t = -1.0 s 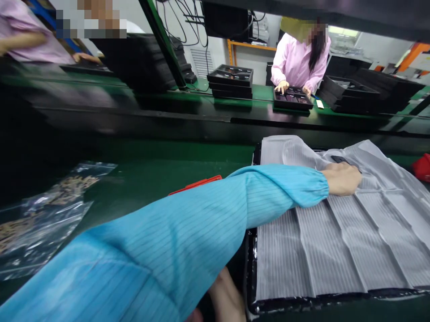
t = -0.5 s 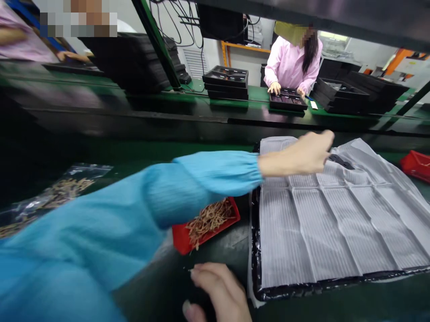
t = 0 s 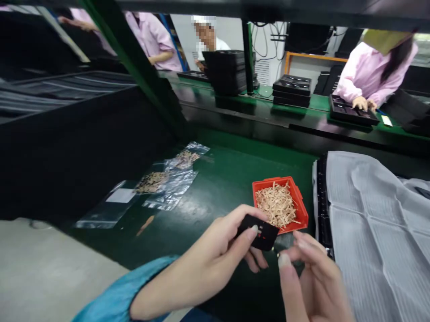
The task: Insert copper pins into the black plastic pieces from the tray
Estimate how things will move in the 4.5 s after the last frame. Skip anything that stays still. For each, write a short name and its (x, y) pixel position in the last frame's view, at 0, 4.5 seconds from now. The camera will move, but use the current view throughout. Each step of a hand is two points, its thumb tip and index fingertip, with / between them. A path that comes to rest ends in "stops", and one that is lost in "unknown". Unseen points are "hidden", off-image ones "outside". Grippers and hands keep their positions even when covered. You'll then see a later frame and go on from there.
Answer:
black plastic piece: (259, 233) (255, 272)
left hand: (263, 227)/(269, 225) (250, 238)/(261, 257)
right hand: (287, 260)/(296, 245) (277, 260)/(283, 247)

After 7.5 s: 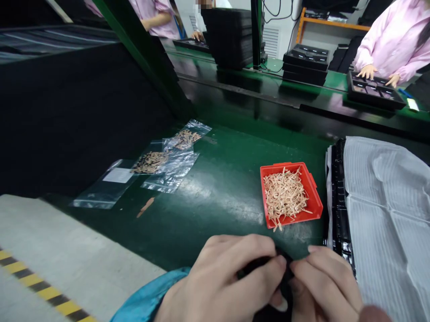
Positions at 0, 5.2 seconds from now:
left hand: (264, 260)/(285, 273) (227, 181)/(226, 174)

